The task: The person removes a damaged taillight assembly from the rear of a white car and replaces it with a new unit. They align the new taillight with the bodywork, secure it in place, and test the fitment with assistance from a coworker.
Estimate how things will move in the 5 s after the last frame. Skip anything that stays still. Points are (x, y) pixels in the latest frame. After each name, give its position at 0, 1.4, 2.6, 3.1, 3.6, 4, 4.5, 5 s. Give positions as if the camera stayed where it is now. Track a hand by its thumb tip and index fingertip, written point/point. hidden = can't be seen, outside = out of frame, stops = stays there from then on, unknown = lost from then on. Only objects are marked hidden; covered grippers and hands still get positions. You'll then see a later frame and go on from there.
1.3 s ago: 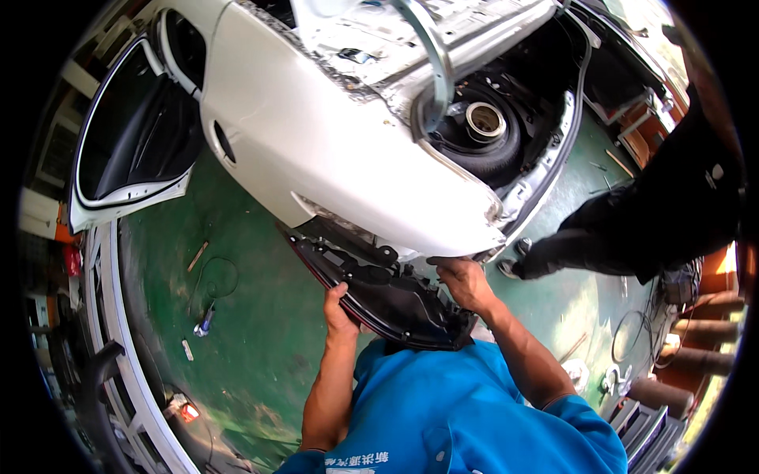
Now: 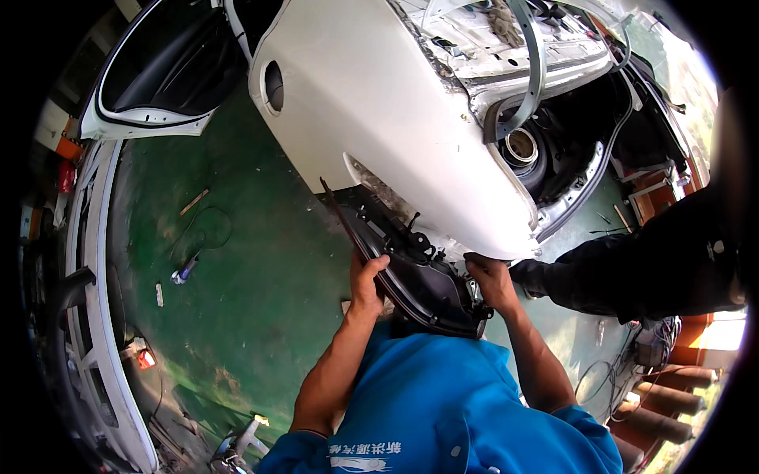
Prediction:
red and black taillight assembly: (409, 275) (402, 266) (441, 256) (428, 253) (449, 245) (445, 242) (434, 249) (427, 250)
left hand: (382, 259)/(376, 237) (386, 250)/(379, 231) (396, 204)/(379, 203) (374, 202)/(357, 201) (403, 205)/(371, 206) (411, 211)/(376, 209) (408, 224)/(379, 214) (412, 222)/(377, 210)
right hand: (469, 268)/(468, 260) (440, 203)/(434, 206) (514, 258)/(490, 260) (512, 253)/(490, 252) (528, 254)/(509, 251) (532, 260)/(516, 254) (536, 267)/(520, 255) (537, 269)/(520, 261)

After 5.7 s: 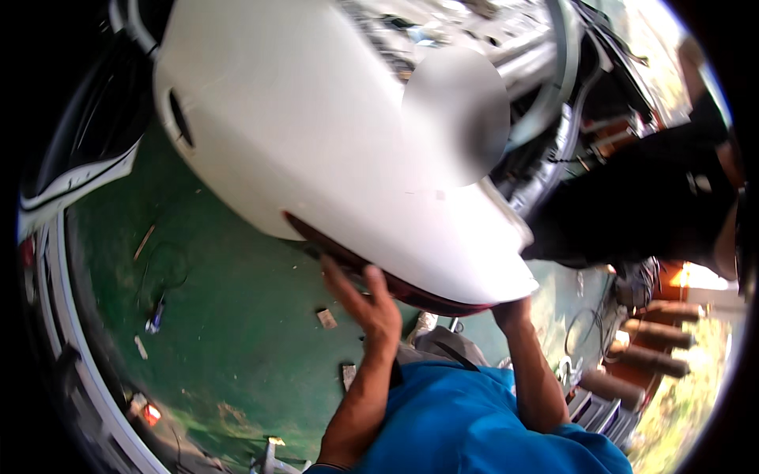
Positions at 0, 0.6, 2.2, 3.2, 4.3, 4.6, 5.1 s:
red and black taillight assembly: (397, 288) (433, 306) (433, 276) (435, 289) (435, 291) (429, 287) (424, 278)
left hand: (374, 268)/(324, 259) (322, 255)/(316, 233) (370, 235)/(355, 224) (352, 245)/(342, 232) (346, 254)/(310, 235) (354, 251)/(315, 235) (361, 243)/(319, 230)
right hand: (521, 271)/(500, 261) (493, 295)/(489, 262) (500, 289)/(477, 258) (498, 307)/(511, 257) (493, 295)/(510, 249) (498, 292)/(515, 247) (505, 289)/(518, 246)

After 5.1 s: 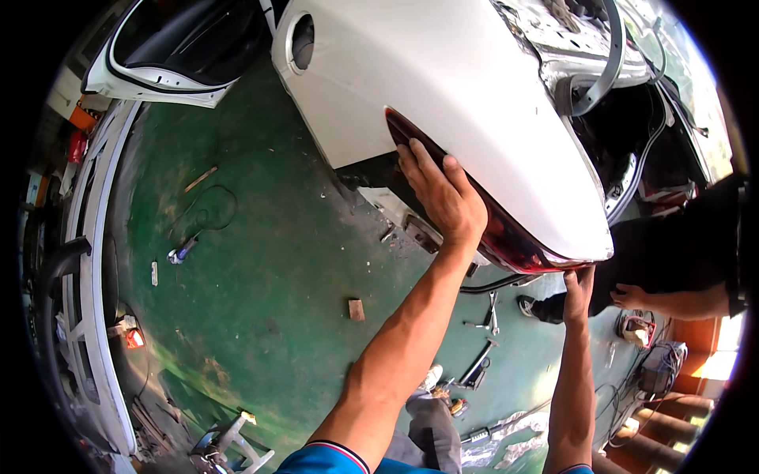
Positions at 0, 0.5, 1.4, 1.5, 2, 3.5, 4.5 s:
red and black taillight assembly: (496, 230) (478, 223) (475, 221) (469, 223) (472, 214) (488, 232) (493, 247)
left hand: (451, 156)/(410, 141) (414, 152)/(394, 151) (401, 138)/(392, 149) (404, 143)/(395, 153) (406, 135)/(402, 148) (380, 122)/(376, 132) (406, 142)/(374, 135)
right hand: (569, 272)/(582, 242) (561, 272)/(574, 247) (523, 261)/(503, 251) (504, 257)/(487, 247) (522, 257)/(509, 247) (581, 257)/(573, 252) (578, 263)/(566, 253)

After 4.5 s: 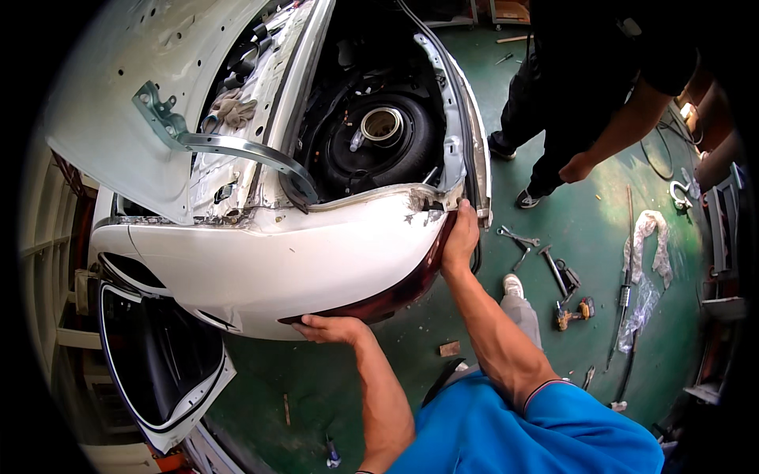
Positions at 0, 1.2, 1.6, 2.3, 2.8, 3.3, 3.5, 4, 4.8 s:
red and black taillight assembly: (406, 288) (385, 286) (386, 286) (394, 282) stops
left hand: (301, 320)/(294, 325) (349, 300)/(331, 311) (353, 290)/(341, 304) (344, 292)/(341, 299) (336, 297)/(337, 300) (322, 307)/(319, 308) (318, 311)/(315, 314) (315, 314)/(316, 313) (312, 320)/(300, 320)
right hand: (465, 202)/(457, 200) (449, 256)/(432, 248) (449, 259)/(432, 250) (375, 291)/(390, 291) (365, 296)/(377, 301) (379, 308)/(380, 306) (409, 300)/(405, 296) (461, 218)/(445, 216) (455, 218)/(434, 209)

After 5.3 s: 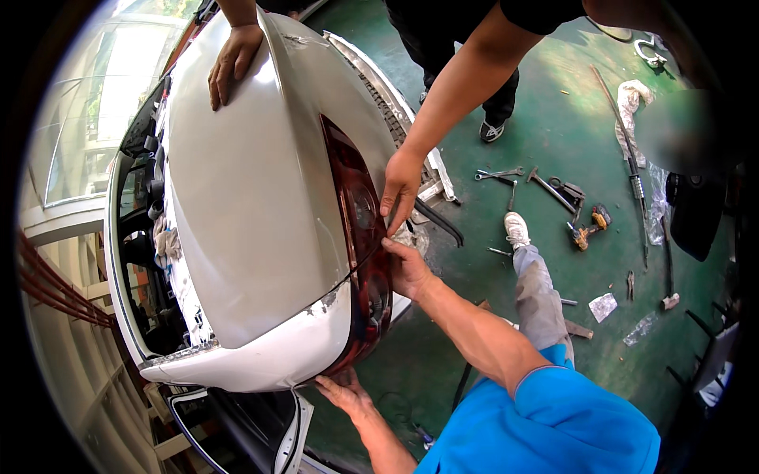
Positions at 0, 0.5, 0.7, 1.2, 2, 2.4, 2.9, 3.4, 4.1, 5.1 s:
right hand: (385, 237)/(360, 238) (395, 225)/(365, 233) (392, 228)/(365, 233) (394, 232)/(366, 235) (392, 230)/(367, 234) (391, 230)/(367, 233) (393, 230)/(374, 235) (393, 233)/(375, 235) (379, 247)/(359, 239) (381, 247)/(365, 243)

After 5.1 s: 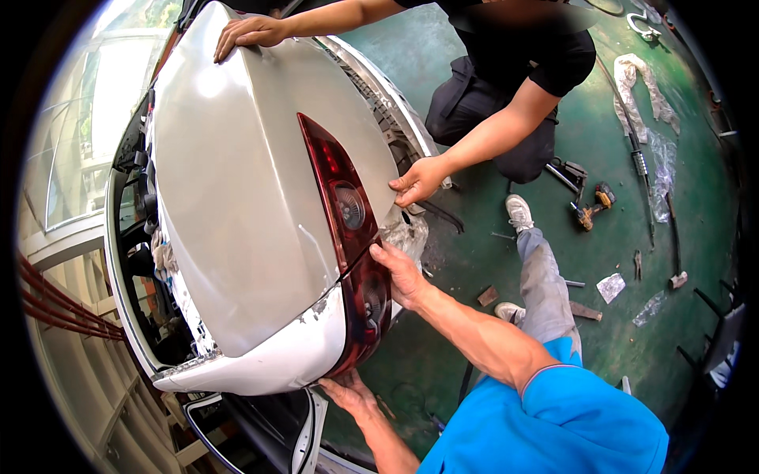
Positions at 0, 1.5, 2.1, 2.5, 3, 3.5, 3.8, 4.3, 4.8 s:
left hand: (320, 382)/(321, 368) (292, 388)/(294, 374) (281, 390)/(282, 379) (279, 391)/(281, 379) (280, 392)/(279, 381) (283, 389)/(284, 378) (282, 390)/(284, 380) (282, 387)/(284, 377) (320, 378)/(339, 362)
right hand: (375, 245)/(358, 241) (384, 245)/(377, 250) (383, 251)/(377, 259) (385, 250)/(374, 251) (383, 246)/(375, 255) (386, 240)/(372, 248) (380, 257)/(374, 250) (357, 359)/(388, 301) (356, 356)/(383, 302)

